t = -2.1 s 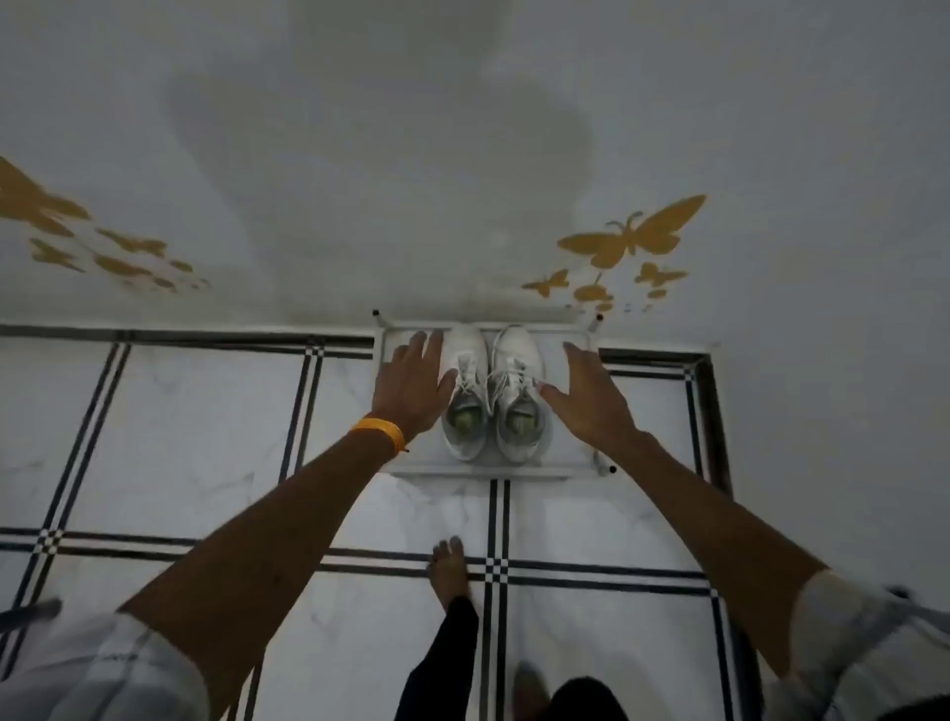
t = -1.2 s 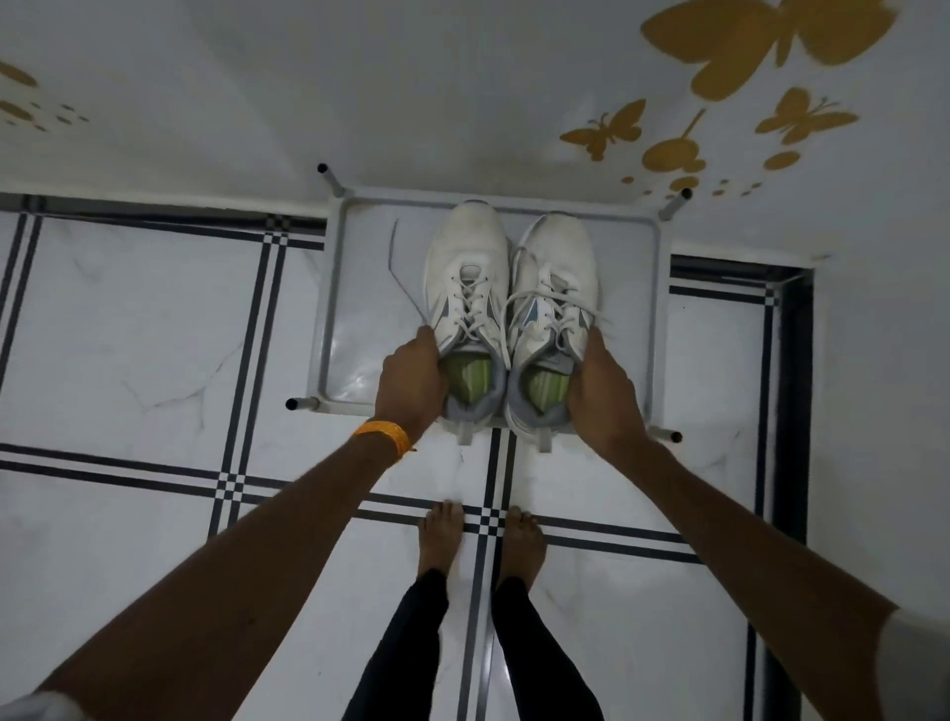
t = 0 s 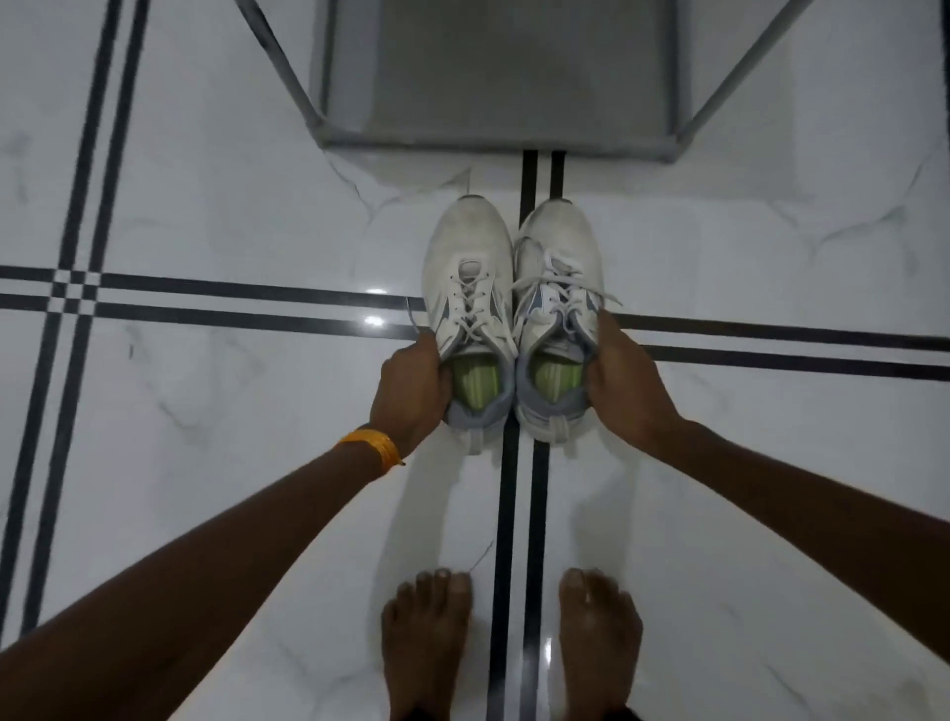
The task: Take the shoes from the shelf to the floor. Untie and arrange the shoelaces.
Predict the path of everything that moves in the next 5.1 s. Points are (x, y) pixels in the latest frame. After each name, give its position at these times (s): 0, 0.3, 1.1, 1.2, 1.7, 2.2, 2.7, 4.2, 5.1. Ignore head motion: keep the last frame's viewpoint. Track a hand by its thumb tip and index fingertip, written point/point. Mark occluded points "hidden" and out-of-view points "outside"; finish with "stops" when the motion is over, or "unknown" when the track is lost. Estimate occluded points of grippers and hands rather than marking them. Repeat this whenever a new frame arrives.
white lace-up sneaker: (472, 317) (476, 312) (475, 332) (476, 334) (478, 337) (469, 364) (475, 383) (477, 364) (477, 357)
white lace-up sneaker: (558, 318) (557, 316) (559, 370) stops
left hand: (444, 360)/(437, 350) (466, 336)/(442, 331) (454, 311)/(455, 323) (459, 310)/(456, 321) (484, 334)/(459, 317) (468, 311)/(429, 346) (498, 312)/(457, 317) (522, 203)/(509, 214) (425, 212)/(402, 218)
right hand: (587, 364)/(587, 311) (568, 347)/(595, 305) (523, 317)/(521, 325) (536, 310)/(524, 324) (487, 335)/(528, 332) (514, 323)/(554, 344) (547, 259)/(586, 295) (549, 169)/(540, 171) (610, 201)/(628, 241)

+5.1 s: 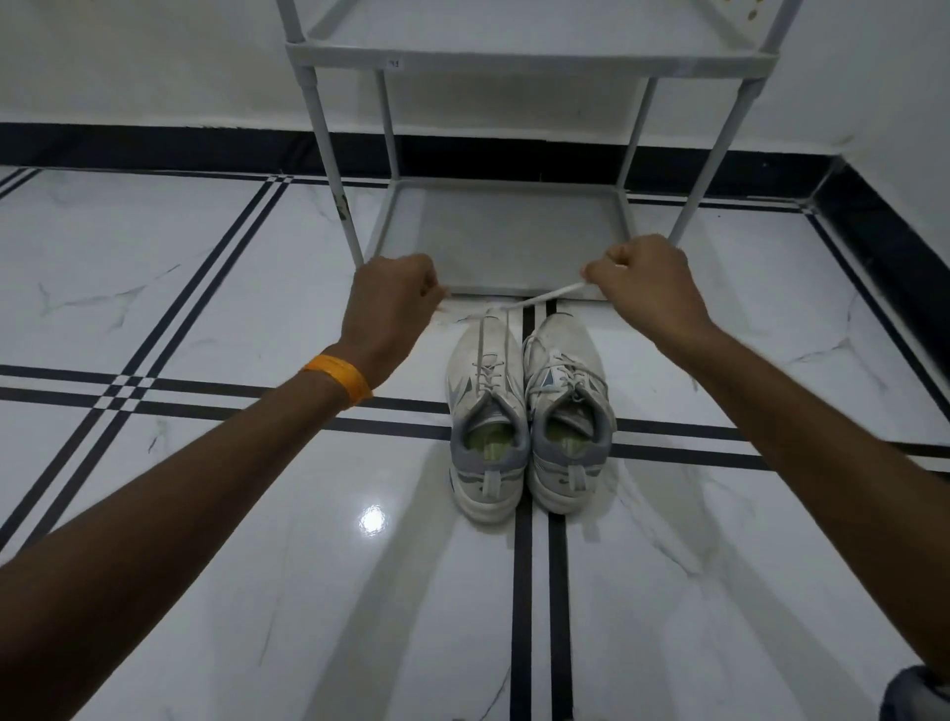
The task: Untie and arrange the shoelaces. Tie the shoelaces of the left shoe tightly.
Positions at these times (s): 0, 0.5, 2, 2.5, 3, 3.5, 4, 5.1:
left hand: (449, 287)/(430, 293) (385, 372)/(368, 359) (450, 420)/(458, 402) (463, 360)/(473, 381) (484, 368)/(495, 362) (501, 375)/(499, 361) (496, 367)/(488, 373) (493, 368)/(492, 369)
right hand: (589, 270)/(608, 300) (618, 366)/(633, 373) (529, 408)/(539, 417) (503, 363)/(488, 363) (510, 370)/(499, 359) (502, 379)/(505, 366) (505, 372)/(497, 358) (513, 362)/(508, 374)

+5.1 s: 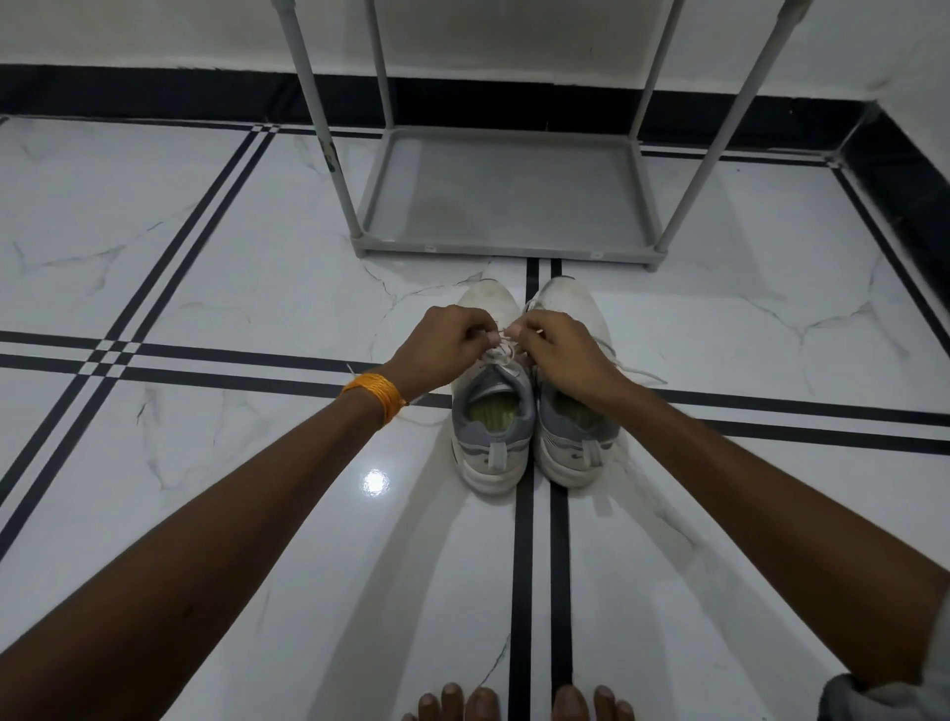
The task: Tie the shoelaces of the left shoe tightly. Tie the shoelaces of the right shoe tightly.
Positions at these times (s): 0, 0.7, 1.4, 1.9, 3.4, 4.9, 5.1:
white lace-up sneaker: (491, 388) (489, 389) (488, 388) (493, 385) (492, 385) (454, 384) (454, 384)
left hand: (495, 333)/(493, 335) (493, 319)/(486, 341) (428, 360)/(425, 360) (430, 353)/(429, 357) (481, 371)/(487, 349) (529, 342)/(548, 332) (589, 368)/(585, 359)
right hand: (516, 327)/(510, 340) (503, 333)/(512, 334) (560, 340)/(571, 367) (566, 350)/(571, 352) (535, 382)/(532, 378) (607, 344)/(599, 334) (612, 381)/(614, 376)

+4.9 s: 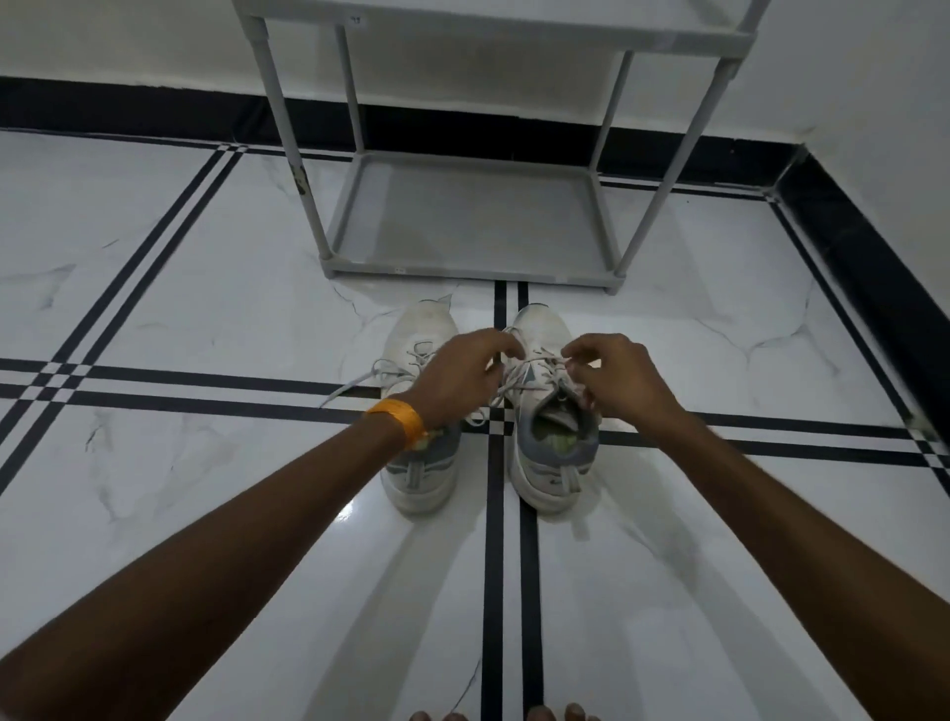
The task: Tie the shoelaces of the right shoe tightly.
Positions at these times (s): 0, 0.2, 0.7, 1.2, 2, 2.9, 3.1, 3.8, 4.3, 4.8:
left hand: (498, 363)/(516, 353) (556, 388)/(552, 379) (533, 380)/(520, 383) (535, 401)/(511, 395) (582, 305)/(548, 333) (595, 303)/(576, 331) (580, 293)/(571, 321) (580, 314)/(599, 276) (583, 319)/(582, 331) (576, 313)/(588, 320)
right hand: (572, 365)/(564, 354) (577, 399)/(579, 395) (575, 393)/(589, 398) (556, 395)/(596, 414) (574, 304)/(614, 323) (584, 295)/(568, 272) (565, 326)/(573, 333) (619, 253)/(615, 253) (591, 306)/(577, 339) (590, 312)/(588, 309)

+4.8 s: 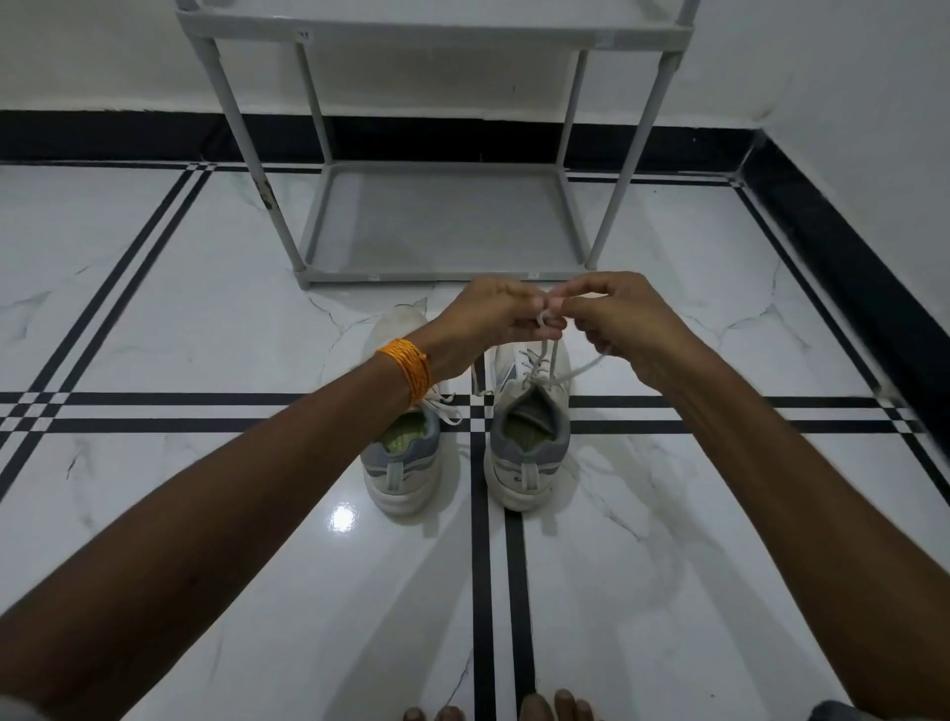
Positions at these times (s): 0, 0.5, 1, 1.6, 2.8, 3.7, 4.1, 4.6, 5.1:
white lace-up sneaker: (528, 407) (527, 406) (526, 408) (507, 410) stops
left hand: (540, 306)/(553, 313) (421, 357)/(426, 347) (519, 380)/(517, 380) (484, 388)/(480, 383) (472, 362)/(468, 381) (510, 375)/(502, 366) (513, 370)/(503, 363) (511, 370)/(504, 371) (518, 379)/(502, 370)
right hand: (553, 305)/(551, 302) (627, 390)/(616, 394) (557, 399)/(558, 402) (539, 402)/(538, 386) (530, 365)/(517, 361) (522, 369)/(519, 364) (521, 373)/(520, 364) (515, 375)/(521, 358) (513, 385)/(514, 374)

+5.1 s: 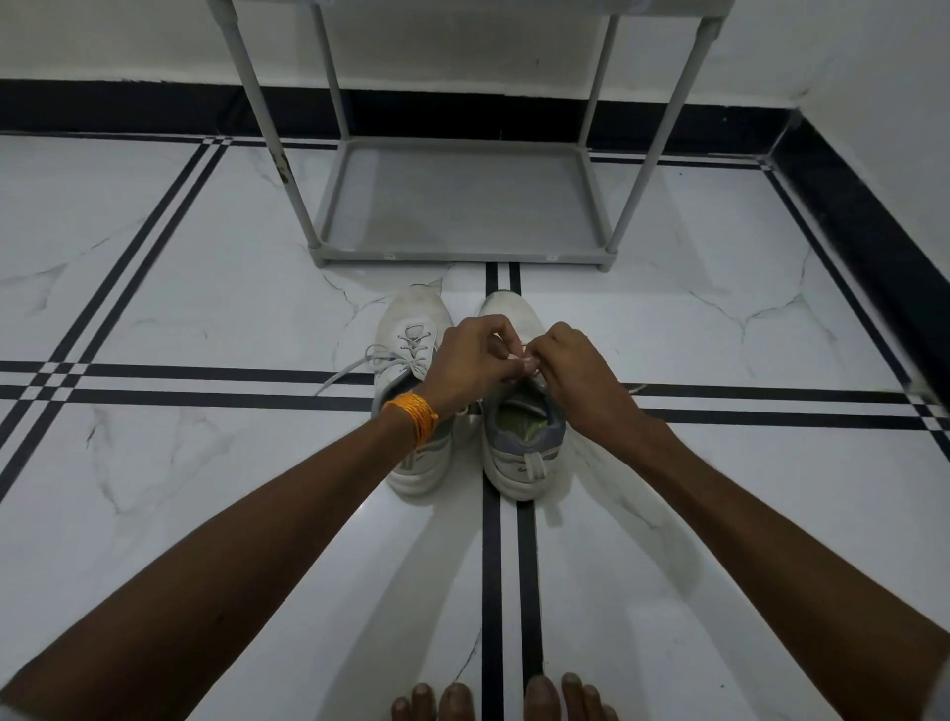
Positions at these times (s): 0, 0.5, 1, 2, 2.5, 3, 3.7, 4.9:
left hand: (534, 363)/(518, 353) (518, 358)/(524, 352) (515, 352)/(526, 362) (467, 364)/(481, 364) (460, 354)/(450, 351) (450, 350)/(445, 345) (449, 355)/(445, 349) (494, 380)/(494, 376)
right hand: (528, 369)/(530, 358) (538, 358)/(540, 375) (528, 374)/(528, 348) (573, 383)/(572, 390) (565, 377)/(568, 375) (588, 366)/(596, 378) (588, 374)/(594, 383) (541, 396)/(544, 378)

